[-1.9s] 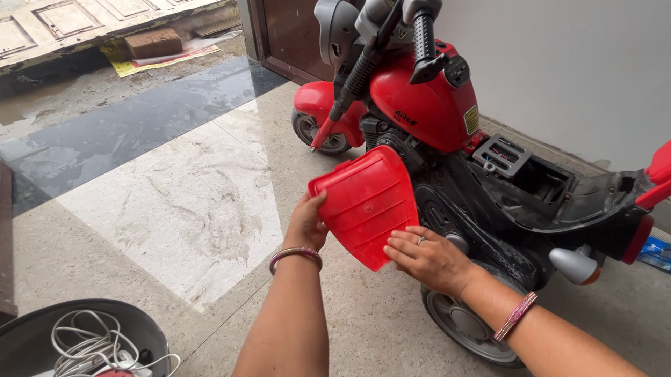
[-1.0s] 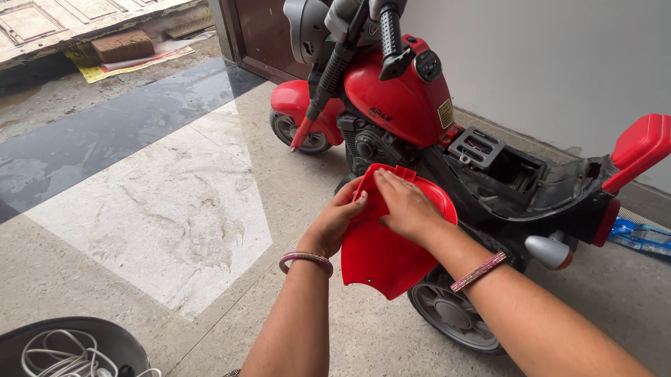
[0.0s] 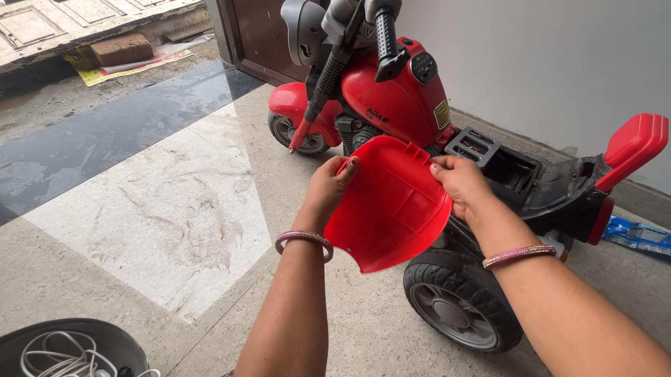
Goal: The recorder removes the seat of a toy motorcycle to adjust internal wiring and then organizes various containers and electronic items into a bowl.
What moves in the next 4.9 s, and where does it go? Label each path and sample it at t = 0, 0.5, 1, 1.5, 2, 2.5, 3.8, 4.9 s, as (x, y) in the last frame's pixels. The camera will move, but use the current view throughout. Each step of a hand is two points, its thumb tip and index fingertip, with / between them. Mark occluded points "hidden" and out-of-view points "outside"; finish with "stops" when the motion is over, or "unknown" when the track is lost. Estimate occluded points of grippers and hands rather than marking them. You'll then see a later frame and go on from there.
red plastic toy motorcycle seat: (387, 205) (387, 186) (393, 171) (377, 182) (395, 166) (462, 150) (520, 171) (503, 170)
left hand: (357, 160)/(359, 167) (316, 158)/(331, 161) (323, 174)/(339, 196) (318, 167)/(320, 157) (329, 153)/(327, 140) (395, 125)/(380, 110) (482, 180)/(455, 155) (483, 177)/(452, 154)
right hand: (431, 165)/(425, 163) (437, 147)/(430, 145) (429, 132)/(422, 125) (463, 119)/(434, 118) (489, 102)/(476, 114) (551, 119)/(549, 105) (577, 158)/(589, 147) (553, 169)/(563, 171)

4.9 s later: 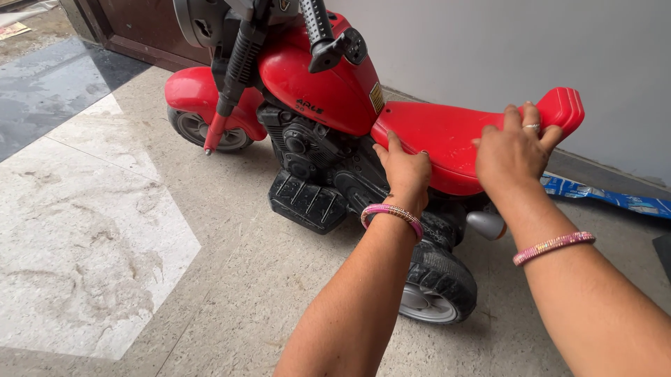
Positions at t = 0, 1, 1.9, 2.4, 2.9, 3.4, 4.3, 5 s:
red plastic toy motorcycle seat: (440, 143) (449, 137) (445, 129) (435, 131) (440, 133) (434, 136) (451, 141) (460, 142)
left hand: (424, 155)/(389, 131) (422, 151)/(382, 142) (418, 163)/(424, 127) (506, 141)/(502, 116) (531, 137)/(532, 125) (526, 133)/(522, 135) (541, 162)/(516, 139) (468, 196)/(501, 159)
right hand: (485, 138)/(493, 139) (444, 191)/(455, 137) (451, 177)/(445, 139) (508, 162)/(533, 148) (509, 138)/(596, 117) (526, 129)/(592, 97) (522, 149)/(614, 104) (514, 153)/(614, 108)

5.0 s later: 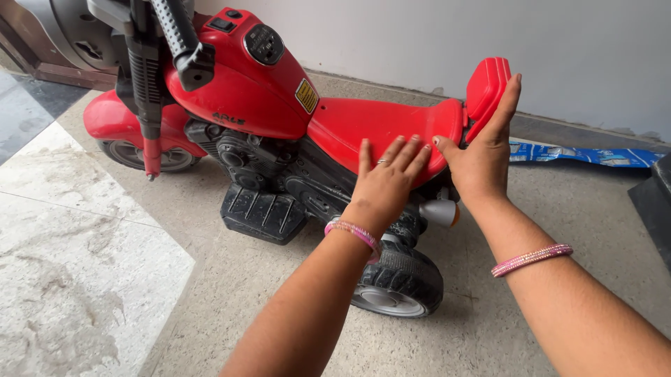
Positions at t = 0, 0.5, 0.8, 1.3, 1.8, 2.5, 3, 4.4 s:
left hand: (402, 192)/(428, 148) (394, 194)/(417, 150) (383, 179)/(414, 146) (381, 174)/(401, 144) (359, 192)/(372, 147) (350, 194)/(366, 153) (352, 192)/(365, 153) (371, 188)/(328, 147)
right hand: (439, 139)/(522, 79) (434, 139)/(520, 80) (431, 148)/(521, 82) (425, 158)/(480, 117) (424, 169)/(478, 118) (398, 185)/(390, 146) (396, 186)/(388, 147) (380, 188)/(367, 143)

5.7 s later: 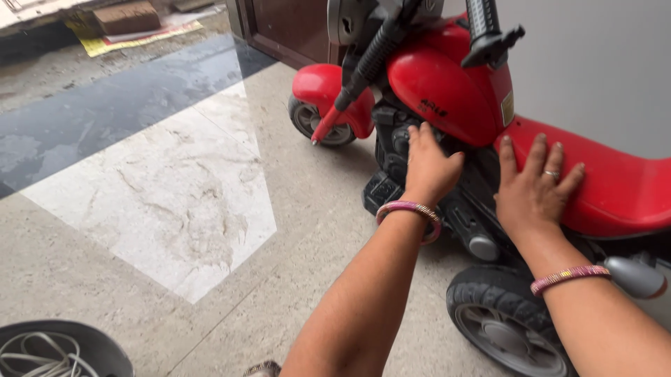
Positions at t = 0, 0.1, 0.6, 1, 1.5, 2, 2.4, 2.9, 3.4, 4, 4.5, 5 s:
red plastic toy motorcycle seat: (598, 180) (592, 179) (581, 175) (572, 170) (585, 188) (585, 191) (585, 191) hidden hidden hidden hidden hidden
red and black toy motorcycle: (482, 162) (480, 162) (475, 157) (478, 159) (484, 172) (475, 148) (475, 148) (475, 148) (475, 148) (475, 148) hidden hidden
left hand: (460, 156)/(421, 123) (446, 151)/(409, 120) (451, 151)/(416, 122) (446, 136)/(409, 106) (437, 138)/(418, 103) (403, 117)/(380, 90) (398, 109)/(377, 90) (332, 156)/(310, 136) (191, 236)/(179, 226) outside outside outside
right hand: (494, 191)/(511, 136) (496, 193)/(509, 137) (502, 189)/(501, 140) (511, 191)/(513, 142) (508, 205)/(527, 149) (449, 131)/(477, 101) (429, 129)/(450, 102) (343, 148)/(353, 119) (179, 243)/(185, 225) (138, 354)/(144, 322) outside/(44, 375) outside

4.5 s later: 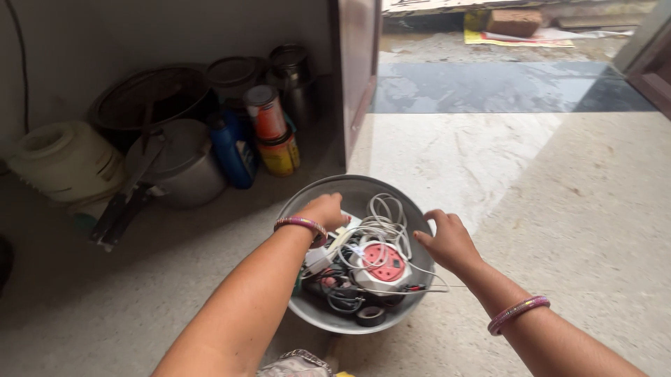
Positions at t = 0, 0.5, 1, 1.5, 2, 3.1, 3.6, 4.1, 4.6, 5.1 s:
orange can with silver lid: (266, 113) (266, 113) (266, 113) (281, 96) (280, 94) (348, 132) (422, 158) (448, 200) (485, 245) (494, 257)
left hand: (350, 219)/(338, 202) (306, 155)/(283, 135) (299, 120)/(280, 88) (293, 106)/(283, 86) (295, 96)/(270, 76) (357, 140)/(337, 100) (435, 166)/(407, 120) (456, 223)/(443, 169) (499, 265)/(477, 218) (511, 275)/(487, 230)
right hand: (416, 235)/(429, 216) (353, 194)/(365, 172) (323, 162)/(333, 141) (302, 140)/(311, 118) (308, 145)/(314, 120) (339, 166)/(367, 103) (403, 176)/(452, 118) (429, 231)/(465, 171) (474, 269)/(490, 218) (494, 286)/(502, 231)

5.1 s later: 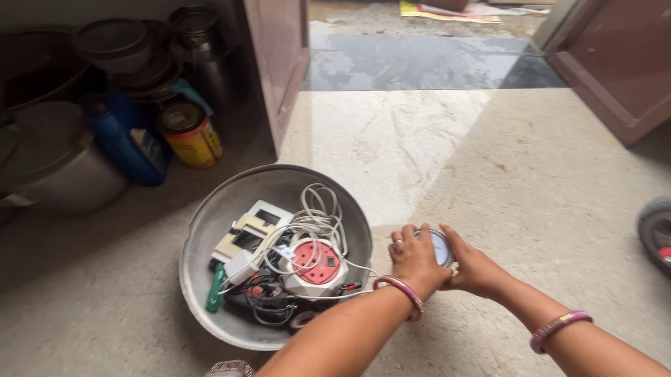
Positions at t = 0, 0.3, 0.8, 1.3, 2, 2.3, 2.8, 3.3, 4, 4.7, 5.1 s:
orange can with silver lid: (432, 254) (425, 258) (420, 262) (439, 262) (445, 269) (425, 277) (425, 277) (425, 277) (425, 277) hidden hidden
left hand: (449, 274)/(424, 226) (443, 277)/(416, 229) (427, 280)/(402, 243) (441, 279)/(419, 248) (441, 280)/(427, 259) (425, 278)/(412, 255) (337, 247)/(340, 234) (256, 232)/(259, 229) (202, 190)/(201, 177) (185, 145)/(179, 134) (169, 136)/(156, 123)
right hand: (433, 287)/(440, 224) (423, 297)/(426, 223) (423, 293)/(414, 229) (461, 253)/(427, 223) (445, 230)/(448, 228) (441, 232)/(455, 220) (379, 211)/(387, 211) (312, 216)/(325, 224) (236, 200)/(250, 184) (192, 154)/(179, 111) (190, 146)/(177, 132)

